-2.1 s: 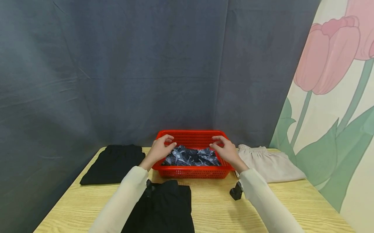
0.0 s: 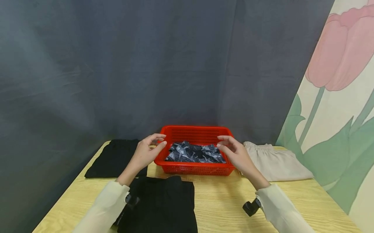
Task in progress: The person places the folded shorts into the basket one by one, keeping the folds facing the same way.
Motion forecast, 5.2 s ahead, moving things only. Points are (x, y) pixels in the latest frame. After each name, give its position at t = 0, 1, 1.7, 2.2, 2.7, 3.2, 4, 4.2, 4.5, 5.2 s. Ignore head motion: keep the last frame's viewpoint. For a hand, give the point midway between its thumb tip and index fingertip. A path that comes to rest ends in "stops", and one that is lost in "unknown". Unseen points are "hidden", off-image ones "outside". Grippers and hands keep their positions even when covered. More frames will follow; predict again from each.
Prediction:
left hand: (170, 141) (158, 154) (148, 166) (146, 173) (142, 178) (138, 183) stops
right hand: (221, 142) (220, 159) (219, 165) (218, 172) (215, 177) (213, 182) (209, 191) (207, 192) (205, 194) (199, 196)

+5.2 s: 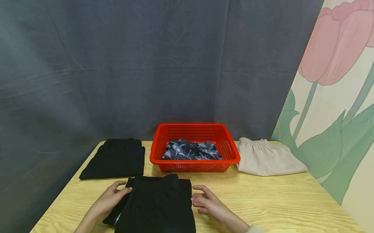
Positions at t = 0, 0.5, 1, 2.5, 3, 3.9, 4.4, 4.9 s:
left hand: (134, 185) (138, 184) (139, 188) (139, 191) (139, 193) (140, 189) (139, 193) (143, 194)
right hand: (197, 193) (190, 193) (185, 192) (182, 194) (182, 196) (182, 196) (182, 194) (181, 197)

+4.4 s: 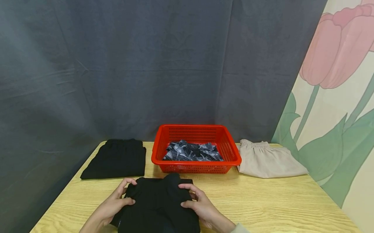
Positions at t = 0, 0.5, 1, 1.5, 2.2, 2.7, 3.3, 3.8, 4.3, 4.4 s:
folded black shorts: (158, 203) (158, 204) (158, 205) (158, 204) (158, 202) (159, 200) (162, 199) (164, 196) (167, 192) (168, 191)
left hand: (141, 193) (145, 195) (145, 195) (144, 195) (143, 193) (144, 190) (145, 187) (147, 184) (149, 179) (150, 178)
right hand: (184, 195) (182, 198) (182, 199) (183, 200) (183, 198) (186, 195) (189, 192) (191, 188) (194, 183) (194, 182)

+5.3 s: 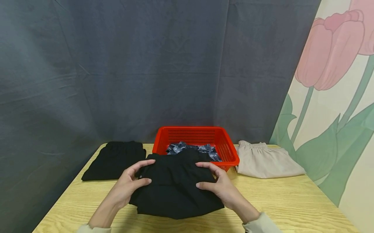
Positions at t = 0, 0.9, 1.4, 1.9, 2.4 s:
folded black shorts: (175, 183) (185, 174) (188, 170) (191, 166) (192, 162)
left hand: (158, 171) (167, 162) (171, 157) (174, 154) (176, 150)
right hand: (200, 174) (210, 166) (213, 162) (216, 158) (216, 155)

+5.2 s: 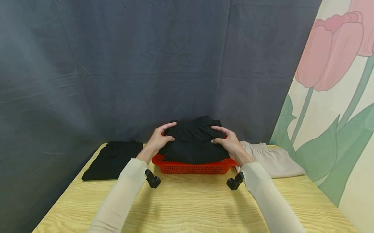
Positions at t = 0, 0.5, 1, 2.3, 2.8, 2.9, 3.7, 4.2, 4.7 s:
folded black shorts: (193, 141) (190, 139) (189, 140) (192, 148) (193, 150) (193, 151) (193, 153) stops
left hand: (179, 131) (179, 130) (178, 132) (181, 142) (181, 144) stops
right hand: (215, 134) (214, 132) (212, 133) (213, 143) (214, 146) stops

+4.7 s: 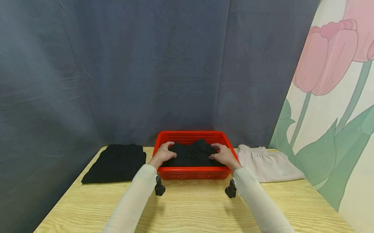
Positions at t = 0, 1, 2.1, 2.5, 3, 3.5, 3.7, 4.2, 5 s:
left hand: (179, 149) (178, 141) (168, 139) (161, 143) (149, 151) (145, 159) (142, 162) (139, 167) (134, 173)
right hand: (215, 151) (213, 140) (200, 137) (193, 139) (183, 143) (176, 149) (174, 151) (169, 155) (161, 159)

